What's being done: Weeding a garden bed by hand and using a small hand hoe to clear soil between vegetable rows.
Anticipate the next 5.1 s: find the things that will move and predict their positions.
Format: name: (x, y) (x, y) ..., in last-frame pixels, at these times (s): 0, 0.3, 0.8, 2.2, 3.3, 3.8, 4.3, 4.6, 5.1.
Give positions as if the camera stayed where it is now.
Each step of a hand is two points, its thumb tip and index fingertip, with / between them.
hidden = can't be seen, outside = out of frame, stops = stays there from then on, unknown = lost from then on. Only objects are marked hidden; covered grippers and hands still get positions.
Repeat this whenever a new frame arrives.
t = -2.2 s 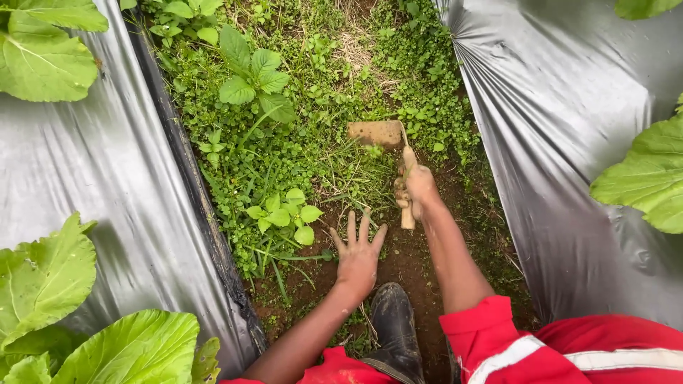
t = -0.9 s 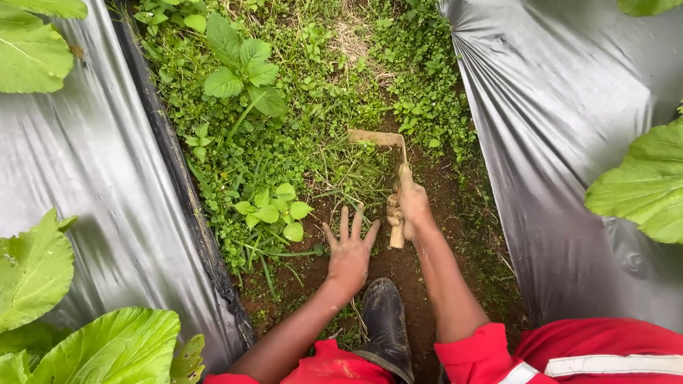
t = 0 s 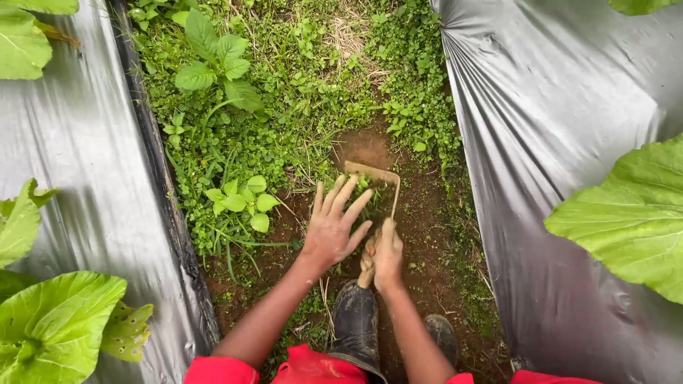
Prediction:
small hand hoe with wooden handle: (379, 174) (379, 177) (418, 186) (405, 202) (379, 176) (384, 154) (356, 175) (364, 153) (364, 162)
left hand: (371, 222)/(372, 194) (365, 215)/(369, 205) (337, 230)/(356, 218) (346, 248)/(366, 214) (344, 245)/(359, 210) stops
right hand: (393, 220)/(376, 238) (394, 225)/(379, 240) (406, 230)/(391, 239) (393, 247)/(379, 253) (389, 213)/(377, 226) (397, 187)/(384, 199) (371, 210)/(365, 226) (378, 187)/(370, 202) (382, 195)/(375, 211)

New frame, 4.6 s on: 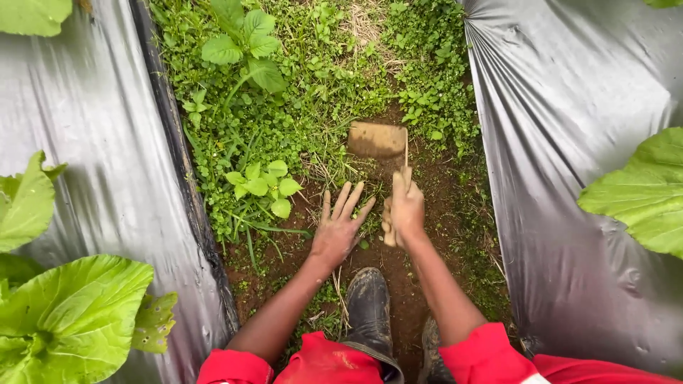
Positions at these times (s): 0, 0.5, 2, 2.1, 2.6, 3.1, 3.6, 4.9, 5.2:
small hand hoe with wooden handle: (384, 141) (384, 150) (373, 181) (384, 165) (394, 152) (385, 158) (385, 168) (386, 197) (413, 192)
right hand: (398, 175)/(388, 190) (402, 183)/(394, 199) (388, 223)/(379, 236) (403, 199)/(389, 218) (406, 190)/(395, 203) (403, 193)/(393, 208) (396, 209)/(387, 224) (396, 236)/(378, 254) (421, 233)/(392, 247)

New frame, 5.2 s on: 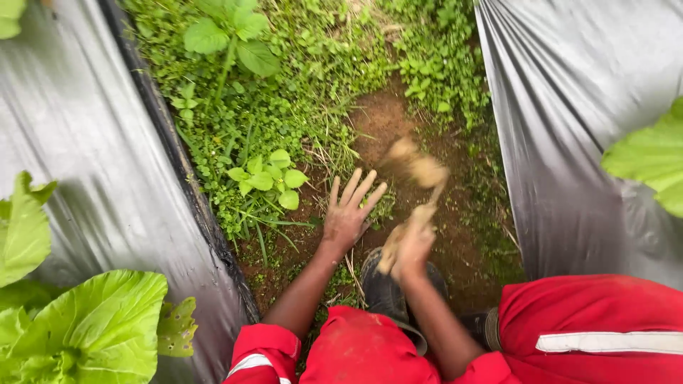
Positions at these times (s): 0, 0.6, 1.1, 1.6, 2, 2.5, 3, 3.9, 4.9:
small hand hoe with wooden handle: (423, 167) (387, 171) (387, 118) (374, 117) (359, 125) (354, 125) (357, 117) (344, 120) (369, 98)
left hand: (369, 216)/(386, 186) (362, 217)/(378, 188) (367, 215)/(375, 185) stops
right hand: (434, 209)/(405, 225) (398, 212)/(388, 230) (412, 152)/(392, 181) (399, 148)/(397, 173) (396, 145)/(392, 177) (389, 149)/(390, 174) (388, 143)/(386, 166) (380, 144)/(381, 168) (402, 128)/(391, 153)

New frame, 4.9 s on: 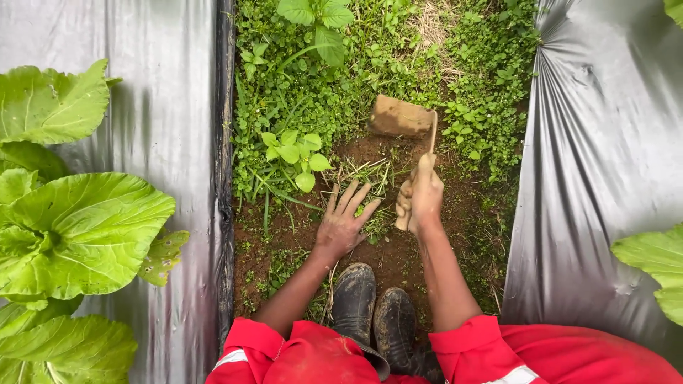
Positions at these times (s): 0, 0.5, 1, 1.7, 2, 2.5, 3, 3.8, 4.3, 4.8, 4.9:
small hand hoe with wooden handle: (408, 118) (380, 149) (361, 167) (378, 175) (429, 152) (379, 183) (446, 195) (353, 194) (418, 173) (431, 175) (432, 176)
clump of cut grass and weeds: (365, 181) (366, 188) (371, 201) (374, 201) (374, 202) (373, 205) (375, 213) (326, 227) (313, 252) hidden hidden
left hand: (365, 233)/(380, 198) (364, 225)/(369, 187) (363, 227)/(371, 186) (362, 229)/(371, 193) (361, 230)/(371, 194) (361, 224)/(387, 192) (357, 212)/(373, 198) (338, 247)/(319, 216) (315, 278)/(295, 239) (339, 276)/(333, 245) (338, 276)/(326, 246)
right hand: (427, 156)/(409, 176) (399, 187)/(386, 207) (387, 205)/(384, 227) (393, 222)/(375, 239) (434, 191)/(412, 206) (383, 229)/(373, 247) (442, 232)/(413, 241) (369, 232)/(357, 253) (417, 215)/(406, 230) (416, 217)/(409, 223) (417, 217)/(408, 224)

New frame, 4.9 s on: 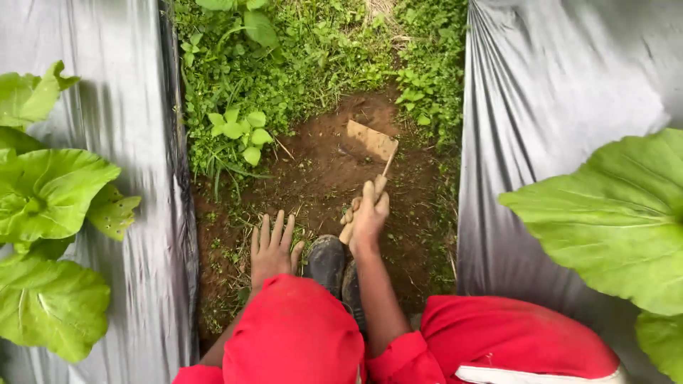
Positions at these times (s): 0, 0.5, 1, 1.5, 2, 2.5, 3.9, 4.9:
small hand hoe with wooden handle: (377, 142) (413, 152) (410, 134) (381, 117) (352, 111) (349, 117) (343, 85) (344, 83)
left hand: (305, 243)/(293, 216) (308, 256)/(297, 230) (295, 250)/(289, 225) (297, 257)/(294, 229) (323, 172)/(327, 145) (374, 193)/(356, 180) (355, 173)/(357, 159) (387, 136)/(400, 115)
right hand: (370, 184)/(366, 192) (395, 180)/(387, 189) (397, 172)/(399, 164) (377, 165)/(373, 169) (407, 161)/(398, 166) (455, 170)/(434, 166) (467, 115)/(452, 109) (434, 132)/(425, 128)

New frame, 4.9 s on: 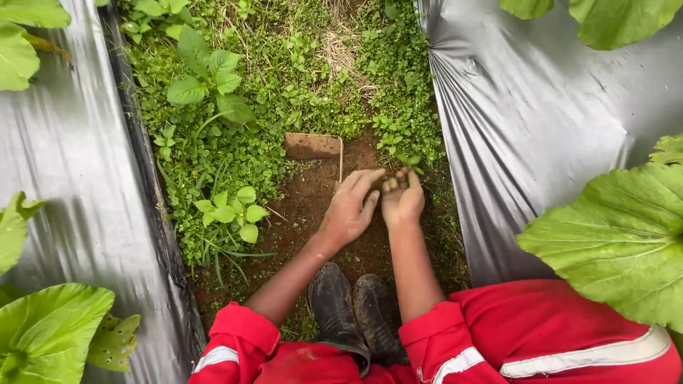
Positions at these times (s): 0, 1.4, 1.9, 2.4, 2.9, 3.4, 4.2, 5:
small leafy weed sprig: (406, 158) (406, 158) (393, 154) (390, 160) (387, 141) (395, 152) (383, 168) hidden
left hand: (378, 194)/(384, 172) (377, 223)/(378, 197) (378, 222)/(380, 196) (378, 223)/(380, 198) (378, 222)/(380, 198) (379, 223)/(379, 198) (385, 196)/(385, 184) (427, 158)/(402, 136)
right hand: (413, 171)/(404, 170) (387, 167)/(397, 156) (387, 163)/(394, 160) (388, 168)/(388, 161) (392, 151)/(391, 139) (382, 159)/(406, 139) (408, 208)/(406, 210) (338, 243)/(338, 245)

